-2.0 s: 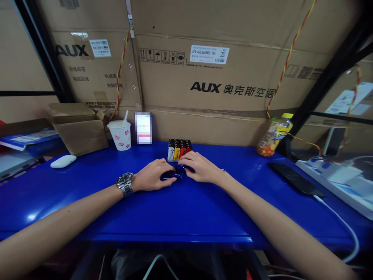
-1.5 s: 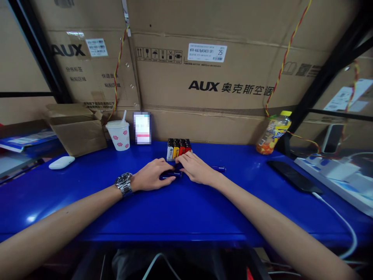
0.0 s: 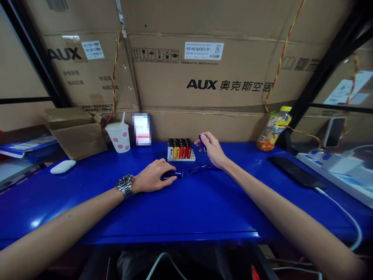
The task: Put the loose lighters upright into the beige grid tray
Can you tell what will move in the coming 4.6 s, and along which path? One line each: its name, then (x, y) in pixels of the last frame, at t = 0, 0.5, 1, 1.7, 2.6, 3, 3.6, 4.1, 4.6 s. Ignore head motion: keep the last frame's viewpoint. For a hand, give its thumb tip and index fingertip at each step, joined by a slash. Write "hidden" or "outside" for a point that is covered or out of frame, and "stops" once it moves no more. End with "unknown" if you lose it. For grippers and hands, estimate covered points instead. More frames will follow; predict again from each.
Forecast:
blue lighter: (203, 145) (193, 144) hidden hidden hidden hidden hidden hidden hidden
blue lighter: (177, 174) (177, 174) (177, 174) (178, 153) (199, 146) (195, 145) hidden hidden hidden
blue lighter: (166, 177) (166, 177) (166, 177) (166, 177) (166, 177) (166, 177) (166, 177) (167, 167) (199, 148)
left hand: (176, 178)/(178, 172) (176, 177)/(178, 171) (170, 164)/(173, 159) (165, 157)/(168, 155) (168, 160)/(170, 162) (170, 161)/(171, 165) (165, 156)/(167, 160) (158, 149)/(162, 154) (162, 153)/(165, 157)
right hand: (199, 135)/(199, 139) (191, 140)/(190, 140) (187, 146)/(185, 147) (177, 157)/(176, 155) (203, 135)/(196, 145) (193, 141)/(194, 141) (187, 146)/(188, 147) (172, 169)/(170, 169) (195, 136)/(197, 149)

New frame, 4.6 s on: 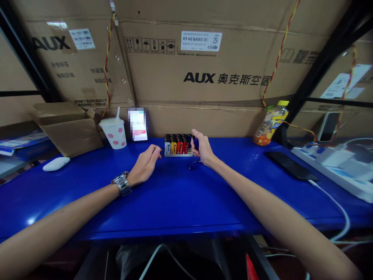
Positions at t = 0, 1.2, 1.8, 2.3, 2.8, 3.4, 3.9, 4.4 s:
blue lighter: (195, 164) (195, 164) (195, 164) (193, 163) (193, 140) (202, 142) (197, 144) (193, 146)
left hand: (159, 148)/(162, 153) (162, 152)/(164, 156) (163, 153)/(164, 156) (164, 153)/(164, 156) (164, 154)/(165, 157) stops
right hand: (192, 131)/(194, 144) (191, 133)/(195, 138) (193, 144)/(193, 141) (193, 170)/(189, 165) (187, 140)/(191, 140) (203, 126)/(200, 141) unknown

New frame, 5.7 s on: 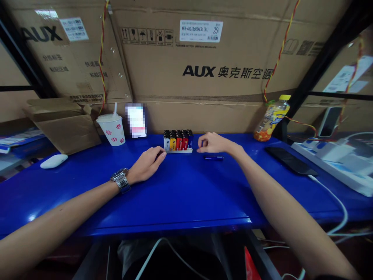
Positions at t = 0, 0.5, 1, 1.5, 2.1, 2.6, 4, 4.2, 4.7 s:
beige grid tray: (178, 151) (178, 151) (178, 151) (178, 151) (178, 151) (178, 151) (178, 151) (181, 153) (190, 139)
blue lighter: (213, 158) (199, 146) (193, 138) (199, 137) (200, 136) (190, 142) (192, 146) (194, 144) (186, 123)
left hand: (166, 153)/(166, 157) (166, 153)/(165, 158) (166, 153)/(165, 159) (166, 153)/(164, 160) (166, 153)/(164, 161) (167, 154)/(164, 161) (199, 141)/(196, 136) (199, 136)/(194, 135) (181, 115)/(185, 124)
right hand: (199, 152)/(200, 150) (196, 150)/(195, 151) (195, 125)/(193, 132) (199, 121)/(200, 138) (204, 121)/(197, 136) (188, 138)/(189, 136) (203, 131)/(201, 134) (200, 134)/(198, 137) (187, 129)/(186, 125)

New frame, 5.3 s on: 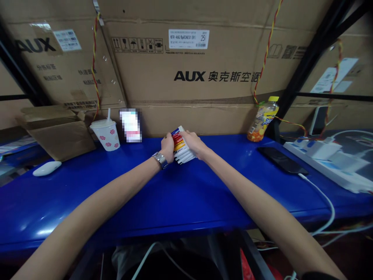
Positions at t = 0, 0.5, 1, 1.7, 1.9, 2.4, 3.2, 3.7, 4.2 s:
beige grid tray: (188, 142) (180, 141) (182, 140) (206, 140) (208, 141) (204, 136) (180, 141) (171, 146) (177, 159)
left hand: (170, 133)/(175, 137) (171, 141)/(175, 145) (167, 137)/(174, 142) (174, 140)/(176, 148) (182, 145)/(183, 151) (199, 175)/(201, 159) (170, 171)/(171, 157) (175, 175)/(174, 175) (171, 165)/(168, 164)
right hand: (179, 131)/(178, 135) (168, 140)/(175, 138) (170, 134)/(176, 136) (197, 130)/(199, 136) (200, 132)/(199, 136) (200, 126)/(196, 130) (182, 131)/(177, 125) (175, 136)/(168, 130) (181, 142)/(174, 143)

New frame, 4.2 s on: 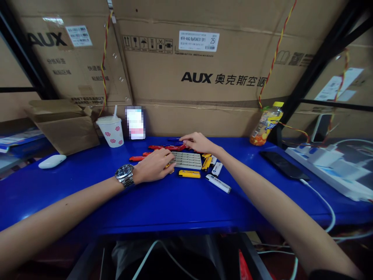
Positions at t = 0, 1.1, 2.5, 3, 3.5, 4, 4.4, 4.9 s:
red lighter: (183, 147) (192, 141) (197, 140) (201, 137) (204, 140) (199, 142) (180, 142) (173, 146)
left hand: (176, 164)/(173, 163) (182, 164)/(180, 162) (181, 166)/(175, 168) (180, 166)/(176, 169) stops
right hand: (186, 142)/(179, 143) (191, 141)/(191, 137) (190, 137)/(197, 139) (198, 128)/(199, 139) (207, 129)/(203, 141) (202, 129)/(196, 141) (178, 137)/(178, 139) (173, 144)/(171, 146)

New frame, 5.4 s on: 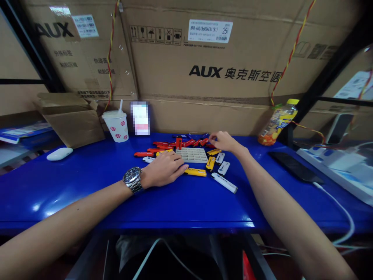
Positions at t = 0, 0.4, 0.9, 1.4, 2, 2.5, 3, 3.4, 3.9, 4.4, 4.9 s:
red lighter: (205, 142) (203, 143) (204, 133) (206, 134) (198, 135) (179, 144) (180, 146) (179, 146) (179, 146) (179, 146) hidden
red lighter: (144, 154) (144, 154) (144, 154) (144, 154) (144, 154) (144, 154) (144, 154) (145, 154) (146, 154) (157, 133) (181, 139)
left hand: (188, 167)/(181, 169) (188, 167)/(181, 170) (188, 167)/(181, 169) (188, 166)/(181, 169) (188, 166)/(181, 169) (188, 167)/(181, 169) (188, 168)/(182, 169) (165, 141)/(164, 144) (144, 156)/(142, 154) (154, 135)/(152, 134) (171, 140)/(172, 129)
right hand: (212, 141)/(208, 142) (208, 145)/(200, 142) (199, 136)/(201, 134) (206, 122)/(204, 134) (196, 124)/(195, 133) (181, 142)/(178, 140) (180, 144)/(176, 134) (183, 142)/(180, 131) (185, 141)/(183, 133) (186, 137)/(183, 132) (177, 144)/(182, 144)

